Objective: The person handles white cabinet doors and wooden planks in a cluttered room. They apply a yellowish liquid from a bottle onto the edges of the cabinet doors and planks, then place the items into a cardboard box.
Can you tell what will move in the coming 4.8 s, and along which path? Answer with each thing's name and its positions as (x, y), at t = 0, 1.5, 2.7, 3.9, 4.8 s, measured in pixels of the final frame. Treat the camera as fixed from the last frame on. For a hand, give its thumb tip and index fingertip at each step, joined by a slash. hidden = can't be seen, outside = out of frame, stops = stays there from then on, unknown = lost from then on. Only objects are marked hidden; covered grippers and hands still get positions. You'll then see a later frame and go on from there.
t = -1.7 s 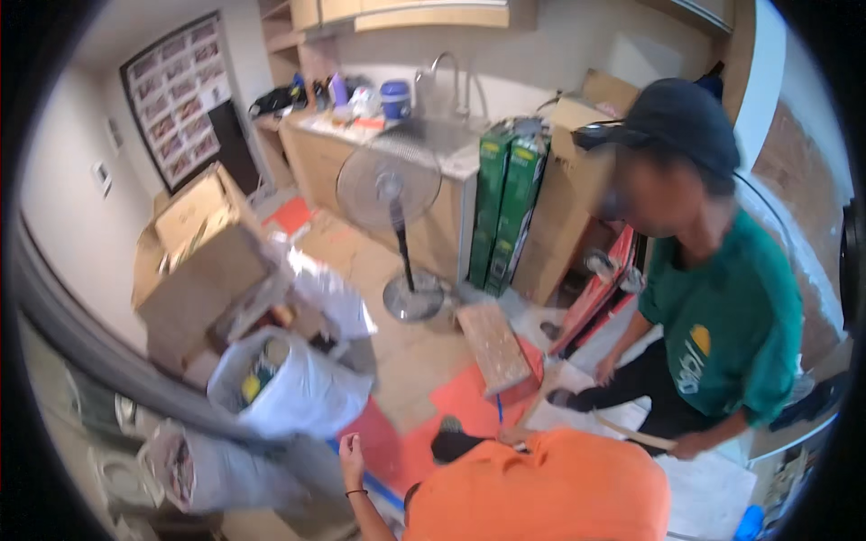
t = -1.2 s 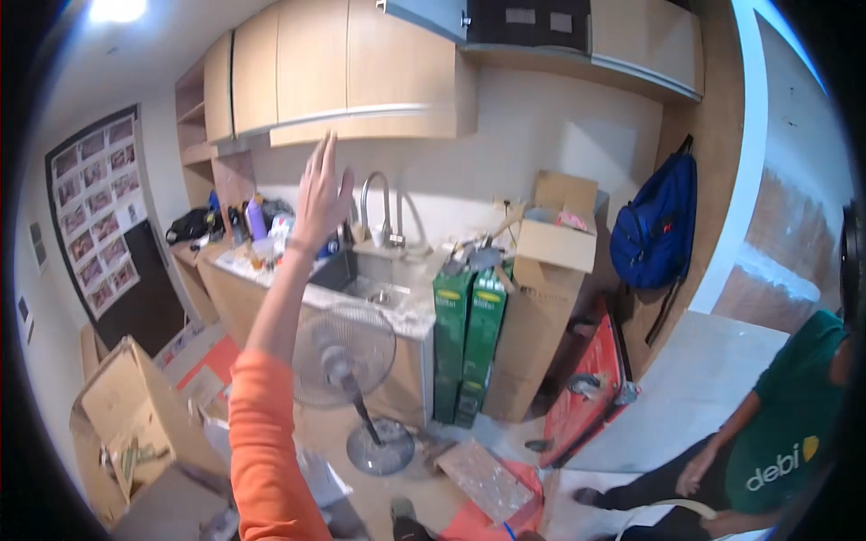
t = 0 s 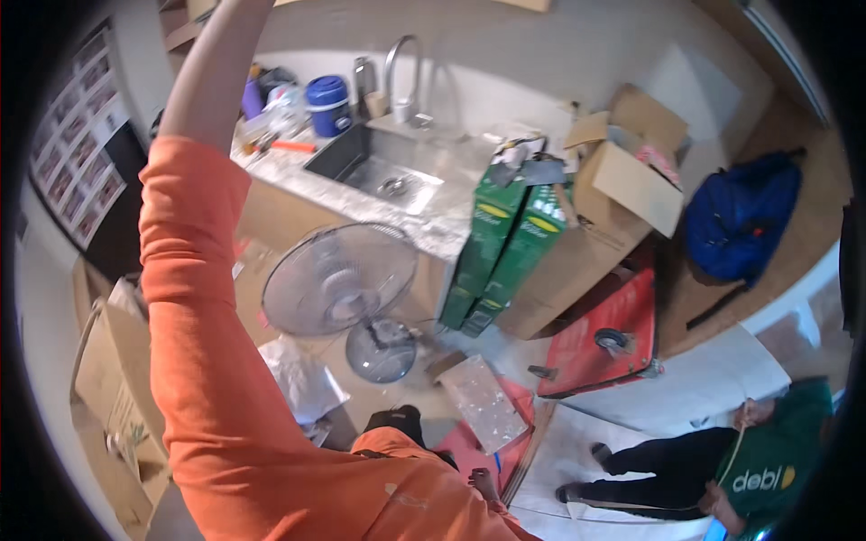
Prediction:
clear bottle of yellowish liquid: hidden (245, 140) (263, 286) (417, 408) (417, 389)
left hand: outside (255, 138)/(250, 136) (245, 289)/(258, 239) (369, 438)/(372, 437) (371, 402)/(368, 402)
right hand: (473, 472)/(471, 468) (389, 450)/(396, 452) (340, 365)/(337, 333) (449, 455)/(449, 420) (447, 432)/(439, 404)

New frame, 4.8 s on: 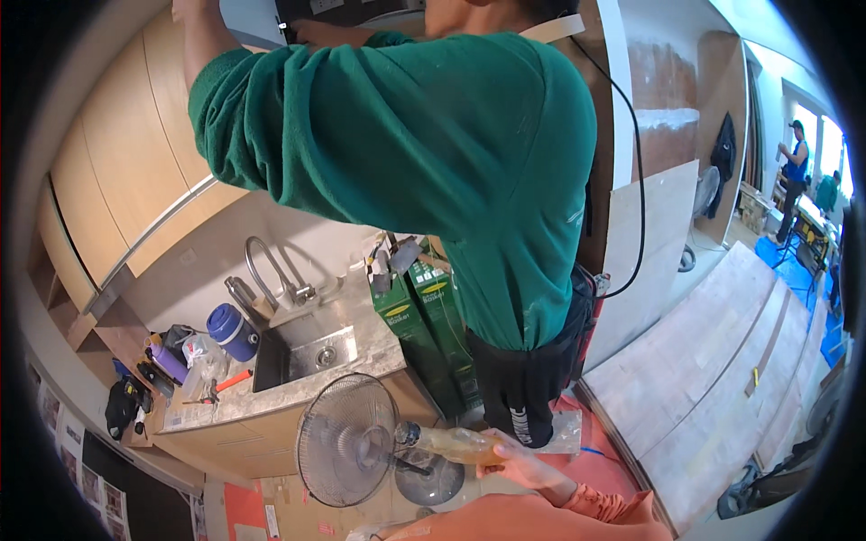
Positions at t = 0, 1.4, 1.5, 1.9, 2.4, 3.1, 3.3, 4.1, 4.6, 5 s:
clear bottle of yellowish liquid: (451, 444) (448, 472) (449, 470) (447, 466) (470, 452) (573, 480) (549, 469) (417, 415) (338, 375) (279, 350)
white and wood cabinet door with short hinges: (252, 20) (252, 20) (252, 20) hidden hidden (413, 218) (422, 205) (291, 172) (203, 210) (177, 356)
left hand: (448, 496)/(448, 499) (450, 501)/(447, 496) (444, 492)/(442, 491) (422, 479)/(421, 477) (256, 400)/(276, 394) (242, 338)/(272, 289) (228, 286)/(253, 284) (75, 292)/(96, 288) (58, 334)/(65, 327) (85, 453)/(90, 432)
right hand: (494, 447)/(475, 441) (483, 470)/(466, 466) (484, 469)/(468, 465) (479, 468)/(465, 462) (466, 492)/(462, 471) (517, 509)/(531, 460) (504, 503)/(512, 459) (408, 460)/(406, 418) (338, 408)/(336, 387) (277, 383)/(280, 376)

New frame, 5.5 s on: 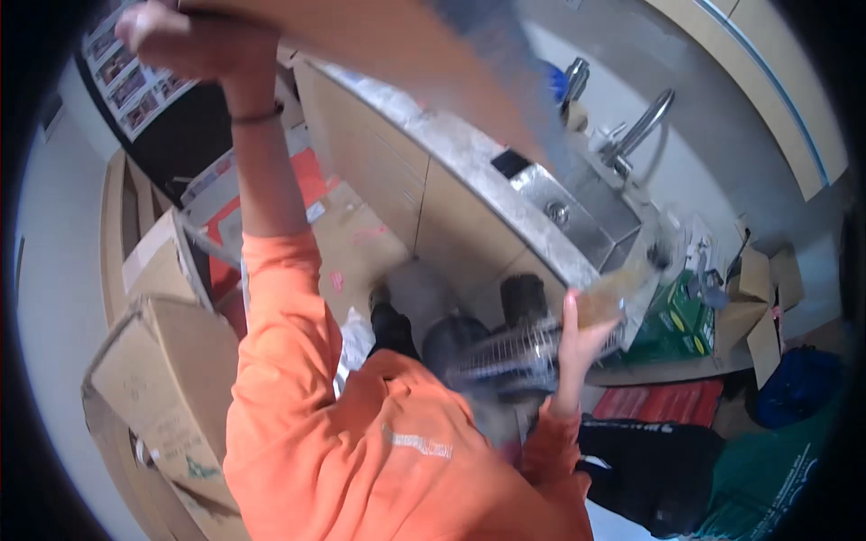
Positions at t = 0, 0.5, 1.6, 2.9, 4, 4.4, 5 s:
clear bottle of yellowish liquid: (620, 287) (642, 334) (364, 57) hidden hidden hidden hidden
white and wood cabinet door with short hinges: (406, 47) (359, 26) (239, 22) (129, 133) (140, 260) (156, 291) (155, 288)
left hand: outside (174, 71)/(218, 48) (158, 56)/(181, 59) (123, 153)/(111, 182) (165, 325)/(178, 334) (176, 352)/(190, 358) (179, 344)/(189, 350)
right hand: (569, 300)/(610, 291) (575, 339)/(612, 342) (365, 84)/(380, 74) (158, 174)/(164, 187) (140, 256)/(140, 259) (154, 278)/(156, 276) (153, 273)/(156, 271)

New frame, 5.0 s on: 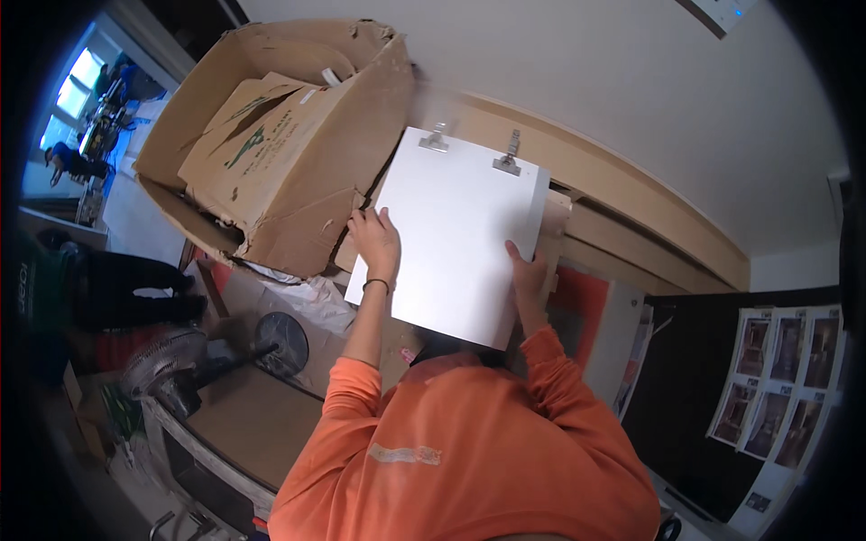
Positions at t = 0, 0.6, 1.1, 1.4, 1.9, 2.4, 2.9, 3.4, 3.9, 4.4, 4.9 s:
white and wood cabinet door with long green-tipped hinges: hidden hidden hidden hidden hidden (65, 355) (83, 311) (77, 323) (59, 269) (191, 129) (274, 142)
left hand: (383, 211)/(375, 215) (395, 217)/(386, 215) (368, 370)/(363, 361) (452, 417)/(455, 410) (187, 446)/(187, 426) (87, 419)/(103, 411) (89, 372)/(91, 364) (89, 394)/(87, 386) (75, 372)/(72, 355) (126, 151)/(149, 143) (231, 141)/(232, 156)
right hand: (508, 242)/(520, 244) (524, 241)/(537, 238) (527, 241)/(531, 244) (542, 230)/(551, 222) (246, 333)/(218, 303) (88, 326)/(99, 316) (96, 260)/(108, 254) (82, 274)/(85, 275) (63, 264)/(65, 249) (235, 178)/(252, 139) (262, 202)/(295, 163)

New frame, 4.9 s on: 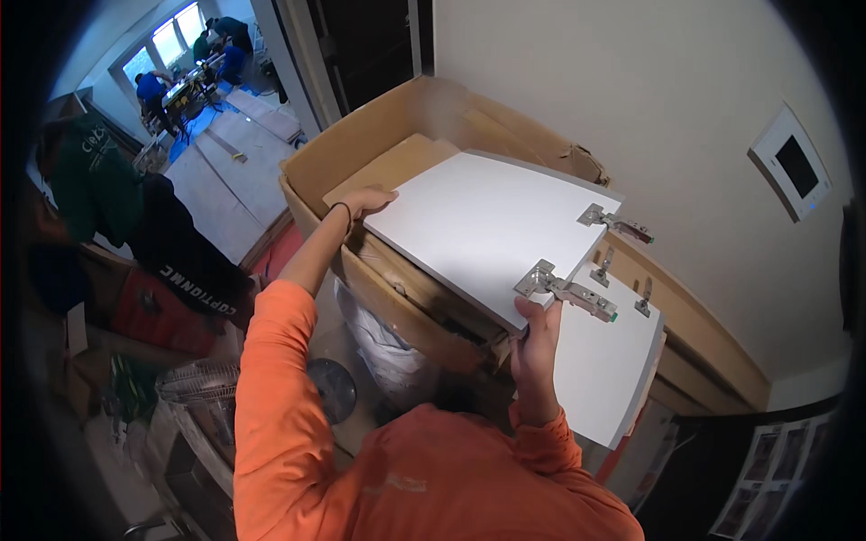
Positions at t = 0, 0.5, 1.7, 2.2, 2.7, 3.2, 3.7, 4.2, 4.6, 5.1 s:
white and wood cabinet door with long green-tipped hinges: (490, 230) (487, 241) (503, 243) (503, 243) (503, 243) (503, 243) (503, 243) (503, 243) (507, 237) (493, 226)
left hand: (397, 192)/(386, 206) (414, 219)/(387, 230) (407, 502)/(394, 494) outside outside unknown
right hand: (520, 302)/(537, 271) (523, 312)/(528, 324) (493, 374)/(502, 350) (445, 426)/(445, 419) (450, 497)/(448, 493) (494, 484)/(492, 476) (511, 483)/(509, 478) (572, 328)/(570, 315) (577, 227)/(600, 192) (566, 214)/(574, 185)

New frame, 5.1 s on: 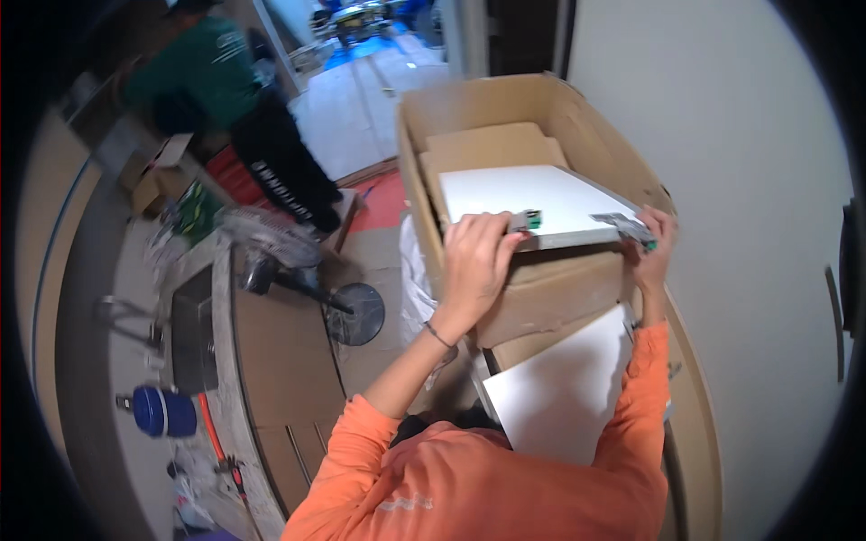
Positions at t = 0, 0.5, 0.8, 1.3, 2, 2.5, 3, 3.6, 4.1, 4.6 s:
clear bottle of yellowish liquid: outside outside outside outside outside outside outside outside (228, 476) (259, 443)
white and wood cabinet door with long green-tipped hinges: (539, 206) (521, 171) (515, 152) (526, 150) (516, 151) (532, 142) (540, 130) (543, 179) (539, 212) (560, 219)
left hand: (519, 236)/(508, 223) (500, 214)/(478, 160) (490, 192)/(474, 136) (468, 192)/(448, 141) (525, 200)/(514, 140) (309, 376)/(285, 373) outside outside (230, 463)/(222, 476) (270, 431)/(256, 439)
right hand: (618, 236)/(638, 213) (612, 167)/(630, 148) (610, 146)/(631, 127) (615, 141)/(632, 129) (617, 145)/(635, 132) (625, 132)/(648, 115) (624, 125)/(643, 110) (644, 189)/(653, 171) (633, 238)/(647, 219) (659, 260)/(672, 238)

